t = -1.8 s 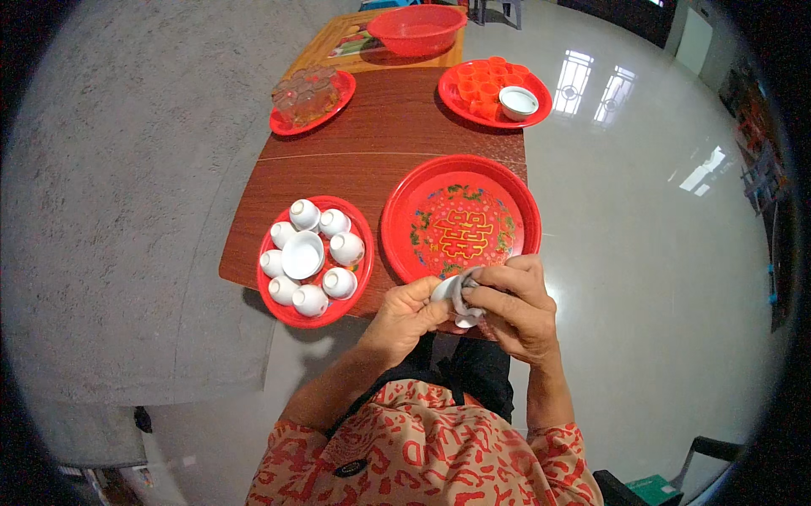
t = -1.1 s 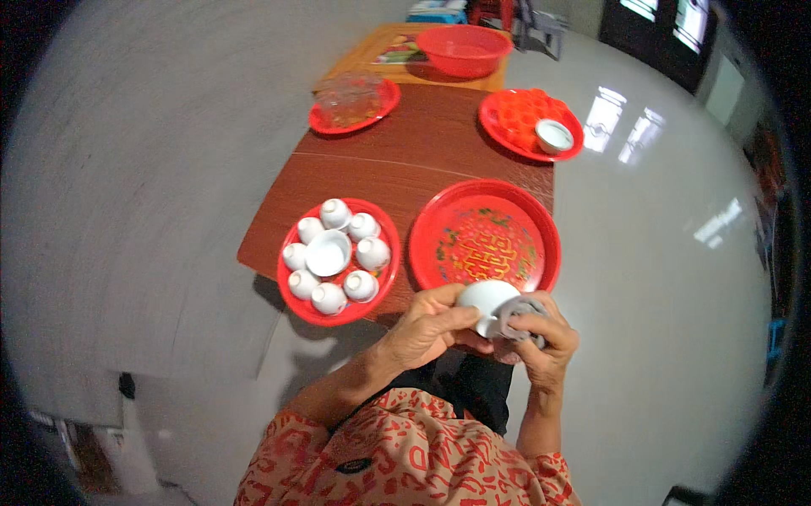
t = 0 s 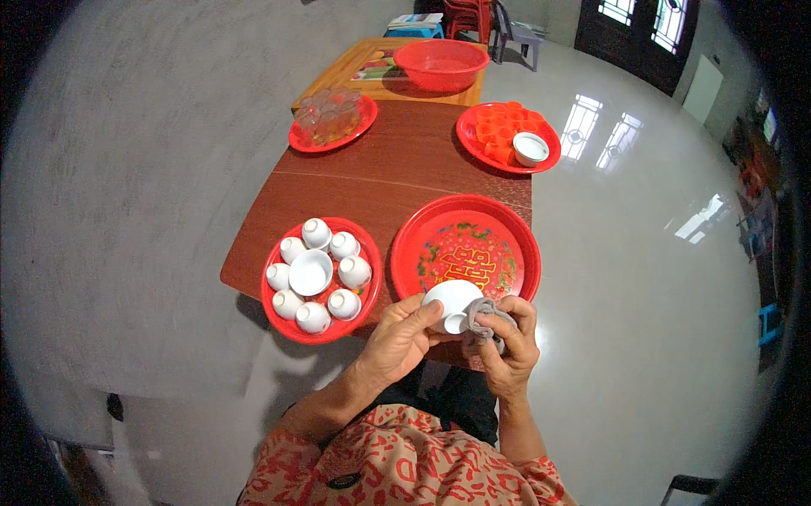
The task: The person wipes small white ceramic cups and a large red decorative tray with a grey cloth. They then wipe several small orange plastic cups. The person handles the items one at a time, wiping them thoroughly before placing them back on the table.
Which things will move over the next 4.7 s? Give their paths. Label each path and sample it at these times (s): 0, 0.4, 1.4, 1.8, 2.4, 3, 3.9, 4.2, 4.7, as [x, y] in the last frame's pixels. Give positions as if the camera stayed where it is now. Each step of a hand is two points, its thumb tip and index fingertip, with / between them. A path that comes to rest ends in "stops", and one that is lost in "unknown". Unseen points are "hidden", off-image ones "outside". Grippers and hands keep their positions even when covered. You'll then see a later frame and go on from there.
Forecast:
white ceramic lid with knob: [452, 306] [454, 315] [454, 285] [451, 289] [446, 288] [464, 303] [464, 283] [456, 272] [454, 280]
grey cloth: [488, 325] [484, 313] [457, 321] [467, 337] [467, 313] [481, 326] [494, 301] [472, 310] [455, 317]
left hand: [437, 305]/[458, 294] [442, 314]/[463, 303] [428, 287]/[455, 283] [432, 292]/[454, 286] [436, 296]/[449, 286] [454, 316]/[463, 298] [445, 290]/[465, 284] [437, 275]/[456, 269] [434, 284]/[453, 277]
right hand: [481, 340]/[482, 316] [481, 334]/[474, 312] [447, 337]/[450, 319] [461, 352]/[459, 334] [459, 324]/[468, 312] [475, 333]/[475, 315] [491, 308]/[492, 289] [466, 315]/[480, 294] [455, 330]/[458, 313]

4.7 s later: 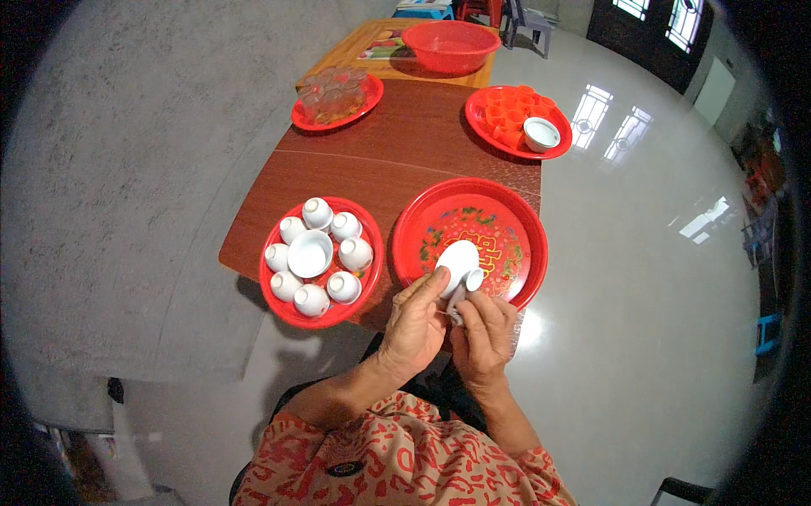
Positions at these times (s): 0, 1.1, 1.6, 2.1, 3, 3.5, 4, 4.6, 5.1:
white ceramic lid with knob: [459, 267] [457, 282] [474, 298] [471, 294] [455, 297] [455, 302] [458, 296] [467, 320] [460, 298]
grey cloth: [459, 306] [481, 328] [500, 325] [499, 323] [455, 323] [470, 303] [473, 323] [495, 302] [477, 330]
left hand: [437, 270]/[457, 264] [430, 272]/[454, 267] [448, 280]/[469, 276] [463, 312]/[455, 278] [430, 284]/[451, 279] [436, 287]/[457, 280] [435, 284]/[445, 276] [449, 311]/[461, 299] [444, 297]/[447, 278]
right hand: [458, 319]/[461, 302] [481, 320]/[481, 303] [491, 319]/[496, 294] [474, 328]/[486, 302] [462, 342]/[456, 316] [468, 310]/[472, 283] [467, 335]/[470, 308] [490, 306]/[492, 286] [466, 331]/[459, 319]

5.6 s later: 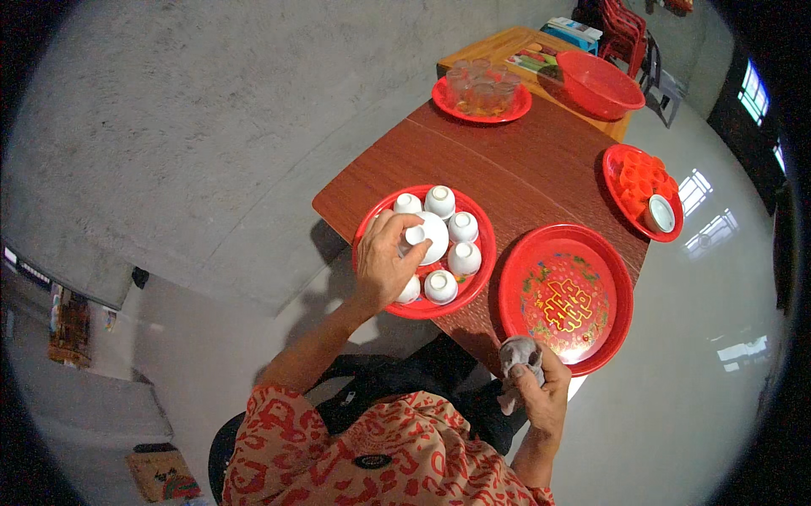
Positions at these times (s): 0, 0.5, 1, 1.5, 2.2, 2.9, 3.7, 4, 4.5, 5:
white ceramic lid with knob: [424, 238] [429, 242] [427, 241] [409, 241] [409, 241] [409, 241] [409, 241] [409, 241] [409, 241] [399, 237]
grey cloth: [520, 363] [520, 352] [525, 357] [582, 361] [603, 380] [613, 370] [608, 314] [603, 315] [560, 325] [568, 331]
large red tray with gold character: [565, 300] [565, 300] [565, 300] [566, 300] [560, 298] [566, 266] [577, 215] [581, 211] [564, 234] [569, 236]
red tray of white ceramic cups: [424, 252] [424, 252] [424, 252] [424, 252] [424, 252] [424, 252] [424, 252] [424, 252] [400, 270] [402, 263]
left hand: [425, 246]/[420, 226] [426, 244]/[420, 228] [424, 244]/[418, 217] [512, 337]/[501, 320] [516, 307]/[518, 301] [508, 276]/[514, 261] [526, 220]/[528, 209] [524, 206]/[528, 213] [405, 326]/[407, 328] [394, 309]/[398, 308]
right hand: [515, 370]/[514, 353] [514, 357]/[514, 346] [521, 364]/[521, 350] [577, 368]/[592, 352] [606, 377]/[608, 366] [633, 357]/[625, 350] [620, 273]/[607, 270] [625, 270]/[611, 277] [581, 290]/[573, 293] [590, 292]/[581, 296]

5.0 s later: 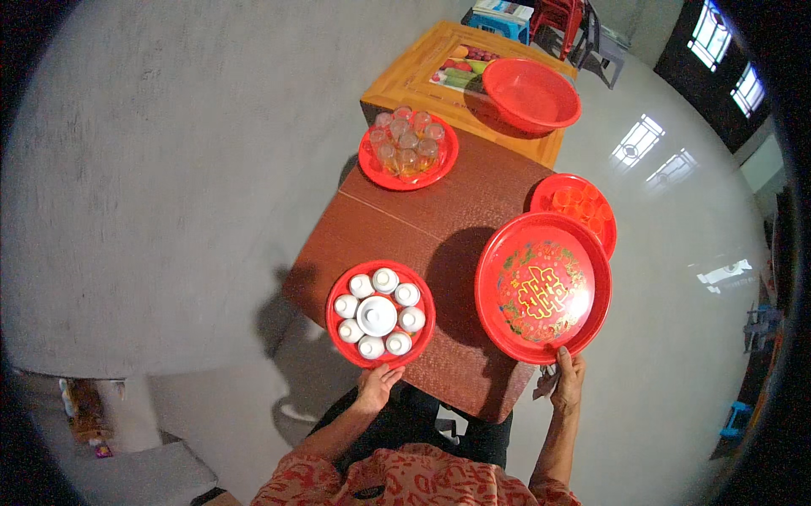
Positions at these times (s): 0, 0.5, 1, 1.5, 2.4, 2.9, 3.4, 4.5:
white ceramic lid with knob: [376, 315] [381, 296] [341, 411] stops
grey cloth: [546, 381] [559, 384] [555, 370] [560, 357] [575, 265] hidden hidden [506, 474]
large red tray with gold character: [542, 288] [561, 294] [567, 293] [575, 304] [572, 211] [558, 212] [541, 218] [479, 448]
red tray of white ceramic cups: [380, 315] [385, 297] [346, 403] stops
left hand: [386, 363]/[388, 358] [387, 339]/[390, 336] [450, 348]/[436, 309] unknown
right hand: [564, 346]/[556, 346] [575, 351]/[568, 344] [578, 342]/[570, 337] [582, 339]/[569, 339] [585, 258]/[589, 246] [574, 259]/[577, 250] [561, 262]/[567, 252] [509, 466]/[506, 463]

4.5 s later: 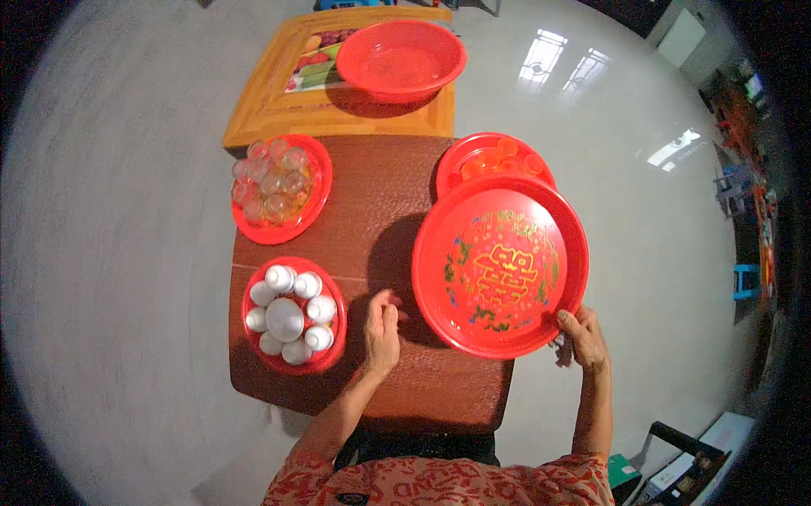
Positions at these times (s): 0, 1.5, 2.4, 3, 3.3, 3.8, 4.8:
white ceramic lid with knob: [285, 319] [269, 336] [272, 341] [275, 342] [274, 347] [271, 347] [299, 253]
grey cloth: [563, 348] [515, 410] [517, 401] [487, 385] outside stops
large red tray with gold character: [501, 267] [422, 398] [414, 432] stops
red tray of white ceramic cups: [294, 315] [282, 333] [286, 337] [287, 337] [287, 342] [285, 342] [307, 255]
red tray of orange cups and a white bowl: [495, 175] [495, 175] [495, 175] [495, 175] [495, 175] [478, 209] [464, 319]
left hand: [395, 308]/[387, 290] [280, 376]/[281, 371] [284, 377]/[279, 368] [285, 370]/[280, 359] [284, 374]/[277, 362] [281, 367]/[275, 351] [302, 270]/[299, 259]
right hand: [563, 309]/[554, 318] [495, 377]/[493, 342] [508, 392]/[506, 384] [501, 340]/[502, 319] [550, 261]/[550, 252] [529, 246]/[524, 252] [509, 355]/[502, 353]

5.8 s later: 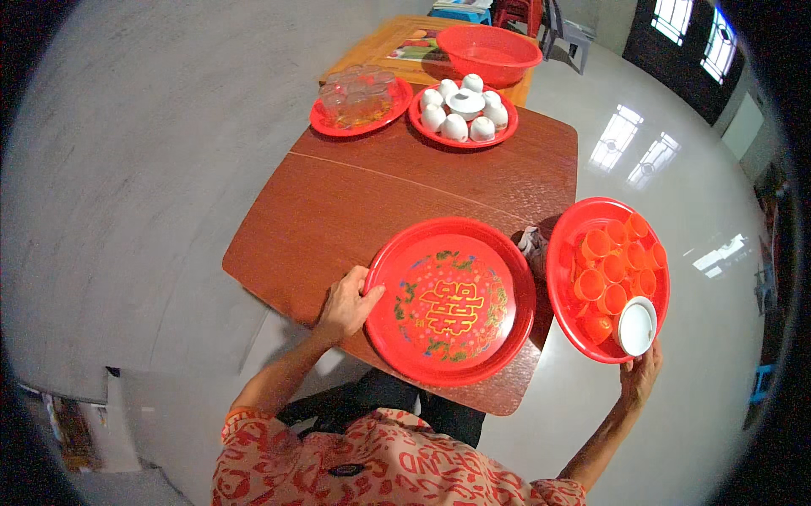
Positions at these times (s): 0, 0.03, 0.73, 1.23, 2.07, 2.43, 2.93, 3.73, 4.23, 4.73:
grey cloth: [533, 247] [533, 247] [533, 247] [533, 247] [533, 247] [549, 262] [540, 357] [371, 312] [381, 350] [359, 401]
large red tray with gold character: [450, 301] [449, 303] [306, 285] [291, 275] [288, 277] [277, 282] [144, 287] [272, 278] [308, 283] [347, 304]
red tray of orange cups and a white bowl: [608, 280] [607, 285] [505, 342] [468, 320] [495, 309] stops
left hand: [380, 288]/[370, 284] [378, 288]/[370, 284] [271, 288]/[270, 282] [261, 291]/[264, 289] [263, 303]/[261, 300] [257, 300]/[257, 302] [200, 282]/[202, 269] [247, 259]/[256, 234] [266, 264]/[274, 240] [283, 276]/[292, 249]
right hand: [651, 334]/[642, 329] [651, 339]/[642, 333] [581, 377]/[568, 372] [539, 347]/[532, 346] [589, 284]/[589, 252] [591, 253]/[588, 243] [641, 284]/[639, 255] [432, 298]/[455, 275] [441, 325]/[455, 301] [411, 382]/[393, 364]

